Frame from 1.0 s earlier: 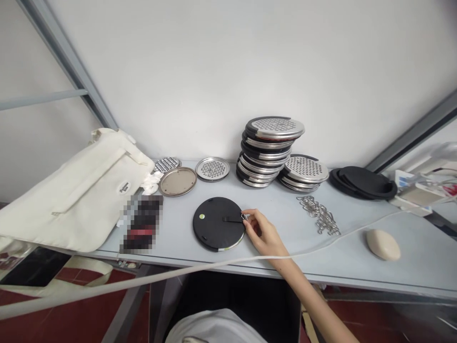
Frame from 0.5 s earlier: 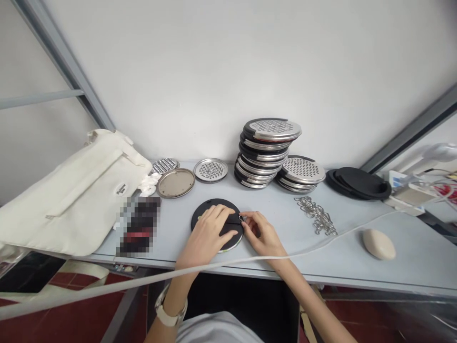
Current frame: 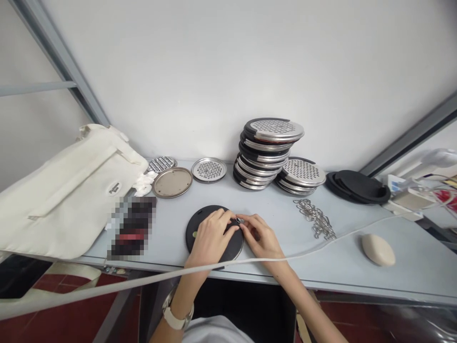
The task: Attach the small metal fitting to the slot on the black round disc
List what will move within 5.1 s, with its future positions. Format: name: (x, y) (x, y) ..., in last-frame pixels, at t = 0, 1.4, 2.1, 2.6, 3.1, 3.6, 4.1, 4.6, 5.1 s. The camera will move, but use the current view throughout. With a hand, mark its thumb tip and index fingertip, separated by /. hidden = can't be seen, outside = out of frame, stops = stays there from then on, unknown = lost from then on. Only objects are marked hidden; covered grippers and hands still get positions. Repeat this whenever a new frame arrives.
left hand: (235, 225)/(236, 222) (234, 226)/(242, 217) (237, 229)/(242, 221) (238, 228)/(244, 218) (237, 227)/(244, 220) (237, 227)/(243, 222) stops
right hand: (242, 225)/(235, 218) (244, 224)/(240, 226) (244, 223)/(244, 232) (244, 224)/(243, 232) (243, 224)/(243, 231) (243, 224)/(243, 230) (242, 225)/(241, 228) (242, 226)/(243, 225) (242, 227)/(239, 224)

